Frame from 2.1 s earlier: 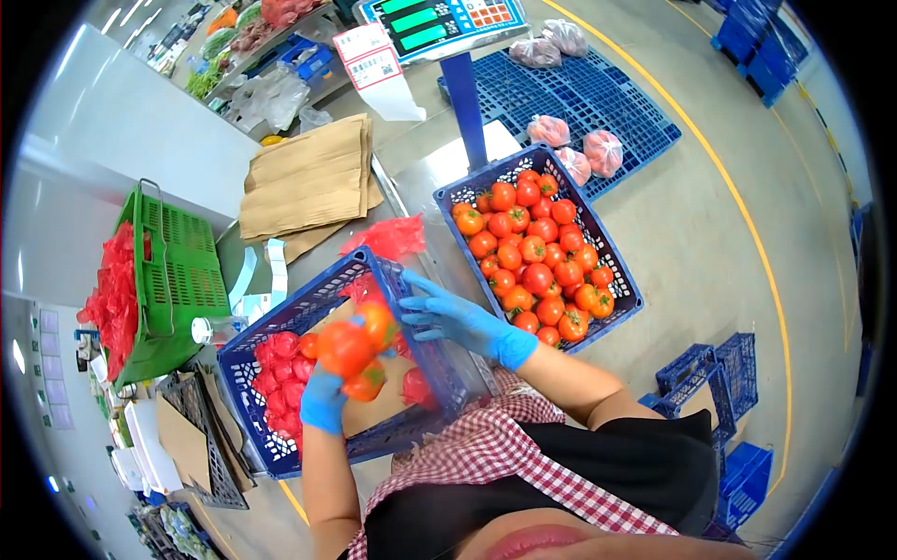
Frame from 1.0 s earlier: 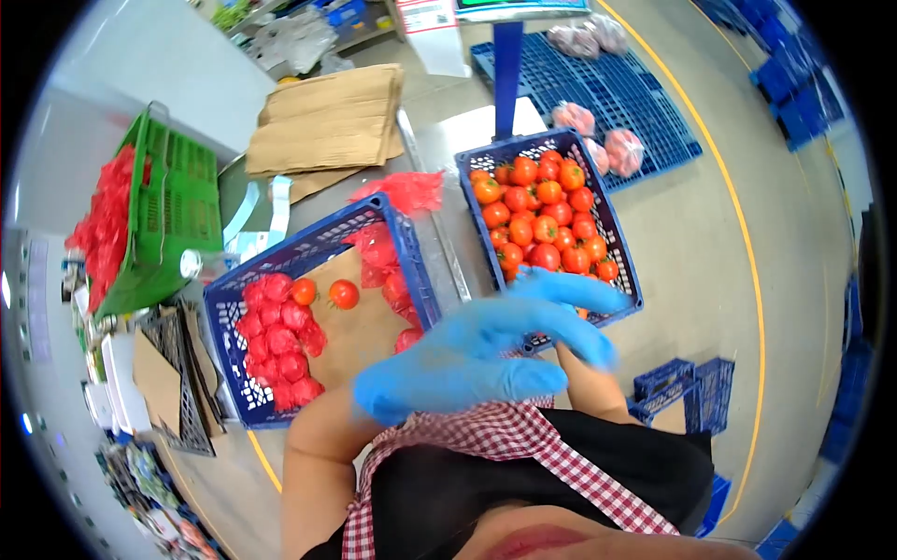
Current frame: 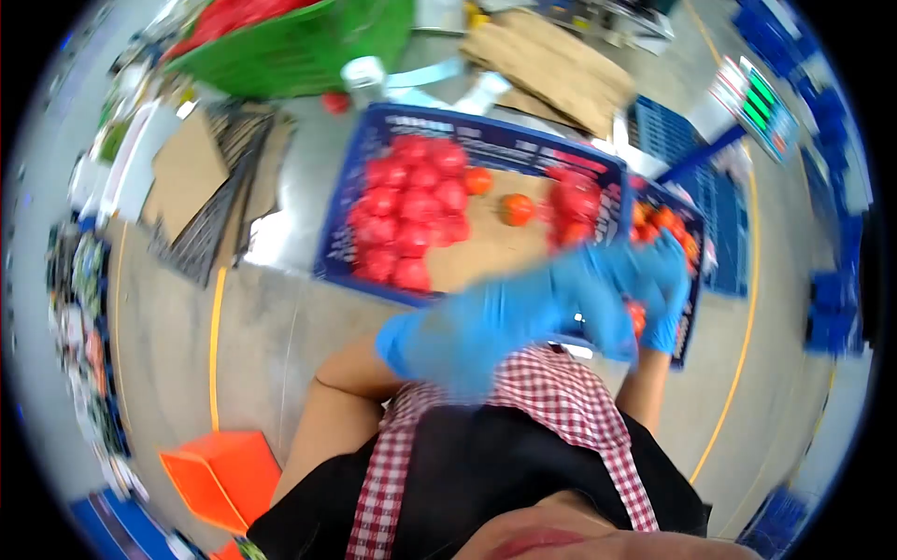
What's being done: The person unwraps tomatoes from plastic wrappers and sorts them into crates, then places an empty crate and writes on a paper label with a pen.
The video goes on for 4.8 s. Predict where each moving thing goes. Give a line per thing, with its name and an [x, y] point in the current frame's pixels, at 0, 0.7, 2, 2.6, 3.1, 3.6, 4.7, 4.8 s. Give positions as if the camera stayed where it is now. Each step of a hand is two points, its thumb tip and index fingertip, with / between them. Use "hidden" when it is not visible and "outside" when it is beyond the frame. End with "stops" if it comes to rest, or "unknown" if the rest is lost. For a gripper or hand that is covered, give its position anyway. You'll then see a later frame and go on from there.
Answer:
brown cardboard sheet: [185, 172] [172, 162] [192, 112] [284, 37] outside [681, 249] [662, 273] [662, 273]
left hand: [505, 344]/[601, 316] [188, 177]/[198, 178] [258, 121]/[260, 122] [242, 149]/[242, 148] [412, 199]/[406, 184] [667, 321]/[664, 315] [262, 274]/[250, 275] [222, 280]/[214, 290]
right hand: [670, 250]/[665, 234] [578, 224]/[576, 214] [520, 223]/[521, 219] [647, 319]/[658, 314] [635, 325]/[642, 310] [726, 311]/[720, 300] [694, 327]/[703, 326] [690, 341]/[700, 341]

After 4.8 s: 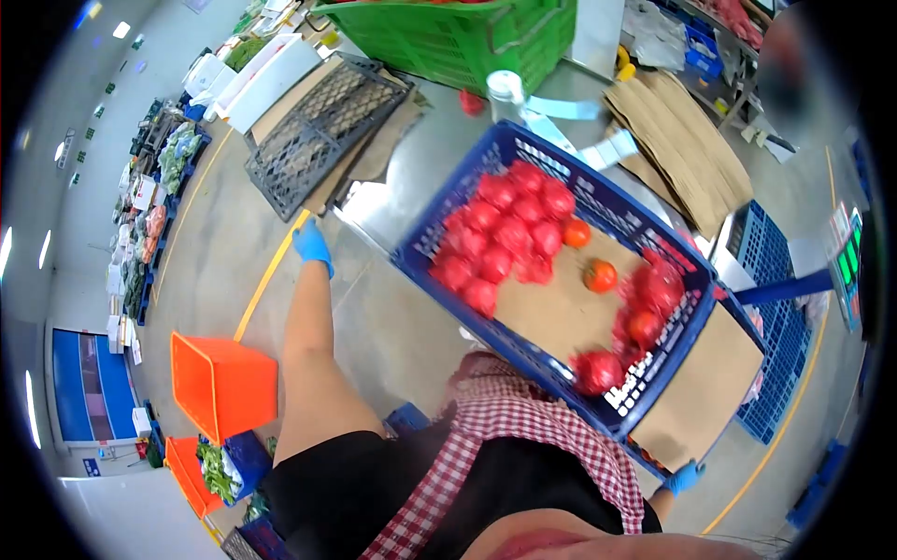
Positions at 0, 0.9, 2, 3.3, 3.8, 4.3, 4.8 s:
black lattice crate lid: [325, 136] [319, 127] [283, 160] [698, 382] stops
left hand: [310, 217]/[299, 222] [284, 187]/[285, 188] [244, 265]/[238, 248] [666, 348]/[665, 336] [667, 353]/[661, 338] [725, 292]/[728, 276] [723, 290]/[721, 281]
right hand: [694, 460]/[703, 465] [683, 428]/[695, 422] [657, 449]/[660, 440] [719, 416]/[720, 413] [714, 414]/[718, 408] [751, 320]/[753, 320] [748, 311]/[744, 317]

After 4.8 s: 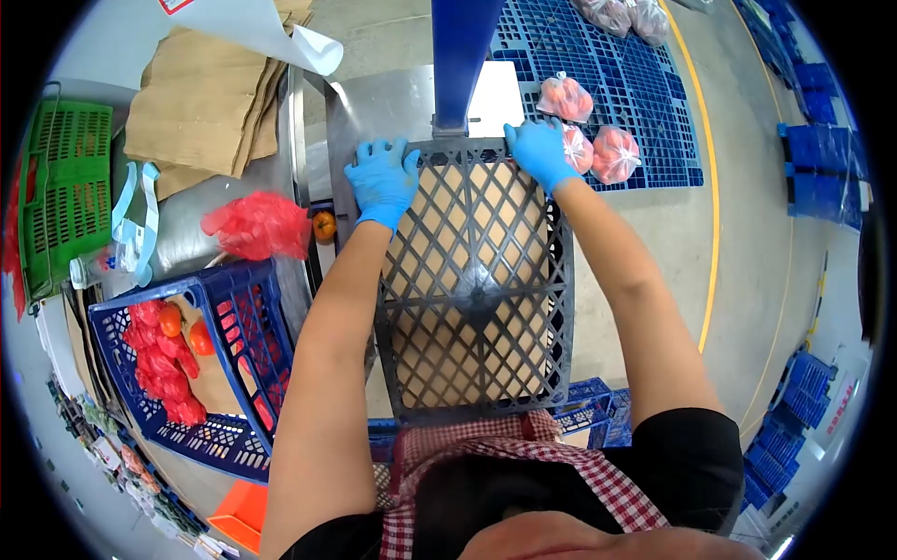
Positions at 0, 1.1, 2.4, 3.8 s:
black lattice crate lid: [476, 291] [468, 269] [475, 266] [485, 275]
left hand: [414, 154]/[403, 145] [375, 297]/[379, 297] [440, 409]/[441, 401] [386, 339]/[391, 339]
right hand: [504, 130]/[513, 137] [564, 291]/[561, 296] [518, 403]/[508, 399] [381, 330]/[387, 316]

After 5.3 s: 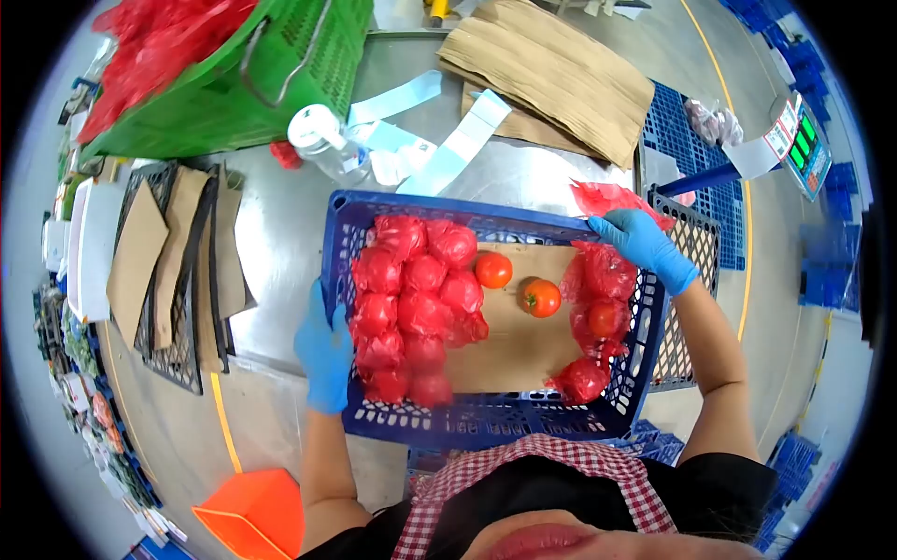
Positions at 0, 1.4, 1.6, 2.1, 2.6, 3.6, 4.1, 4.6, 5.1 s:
blue crate with wrapped tomatoes: [491, 319] [513, 310] stops
light blue paper label strip: [455, 144] [455, 144] [455, 144] [459, 131] [468, 111] [586, 142] [582, 132] [575, 134] [570, 135]
white pen: hidden hidden hidden hidden hidden [670, 116] [632, 101] [601, 105] [590, 112]
left hand: [338, 306]/[317, 276] [351, 235]/[329, 206] [470, 114]/[461, 88] [468, 128]/[451, 109] [462, 82]/[458, 78] [587, 124]/[579, 113] [581, 127]/[582, 102] [577, 132]/[568, 97] [567, 132]/[565, 98]
right hand: [594, 220]/[602, 229] [552, 218]/[550, 214] [558, 217]/[555, 214] [573, 218]/[569, 215] [582, 206]/[577, 203] [672, 112]/[656, 105] [643, 92]/[622, 90] [587, 97]/[582, 101] [576, 103]/[574, 107]

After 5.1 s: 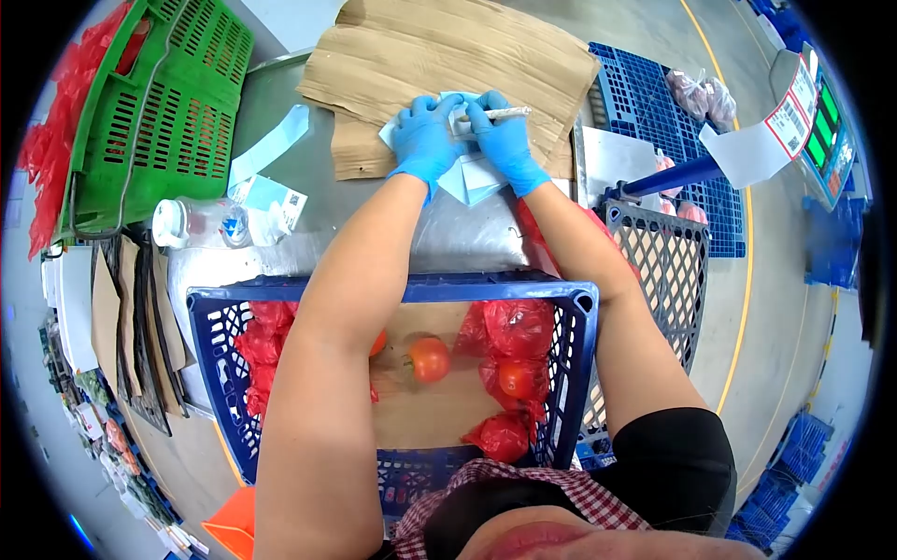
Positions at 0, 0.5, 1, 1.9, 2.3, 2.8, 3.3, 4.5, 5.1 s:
white pen: [495, 113] [494, 117] [498, 120] [496, 125] [497, 126] [497, 127] [500, 126] [508, 124] [520, 123]
right hand: [470, 106]/[472, 111] [473, 107]/[474, 111] [475, 107]/[481, 114] [472, 115]/[474, 118] [474, 116]/[475, 117] [474, 116]/[475, 119] [478, 115]/[480, 120] [487, 110]/[488, 115] [500, 107]/[499, 115]

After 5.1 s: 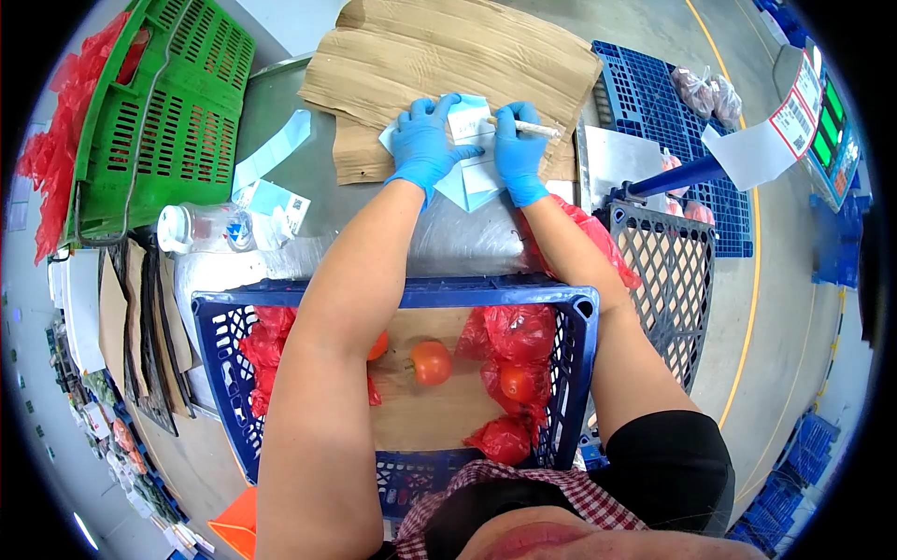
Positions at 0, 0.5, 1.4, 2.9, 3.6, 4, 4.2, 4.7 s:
white pen: [521, 126] [518, 126] [521, 129] [640, 133] [805, 194] [801, 191] [812, 206] [811, 198]
right hand: [501, 110]/[500, 118] [500, 111]/[499, 118] [506, 114]/[505, 120] [611, 105]/[610, 83] [796, 151]/[799, 141] [793, 147]/[794, 139] [805, 156]/[806, 146] [807, 154]/[805, 145]

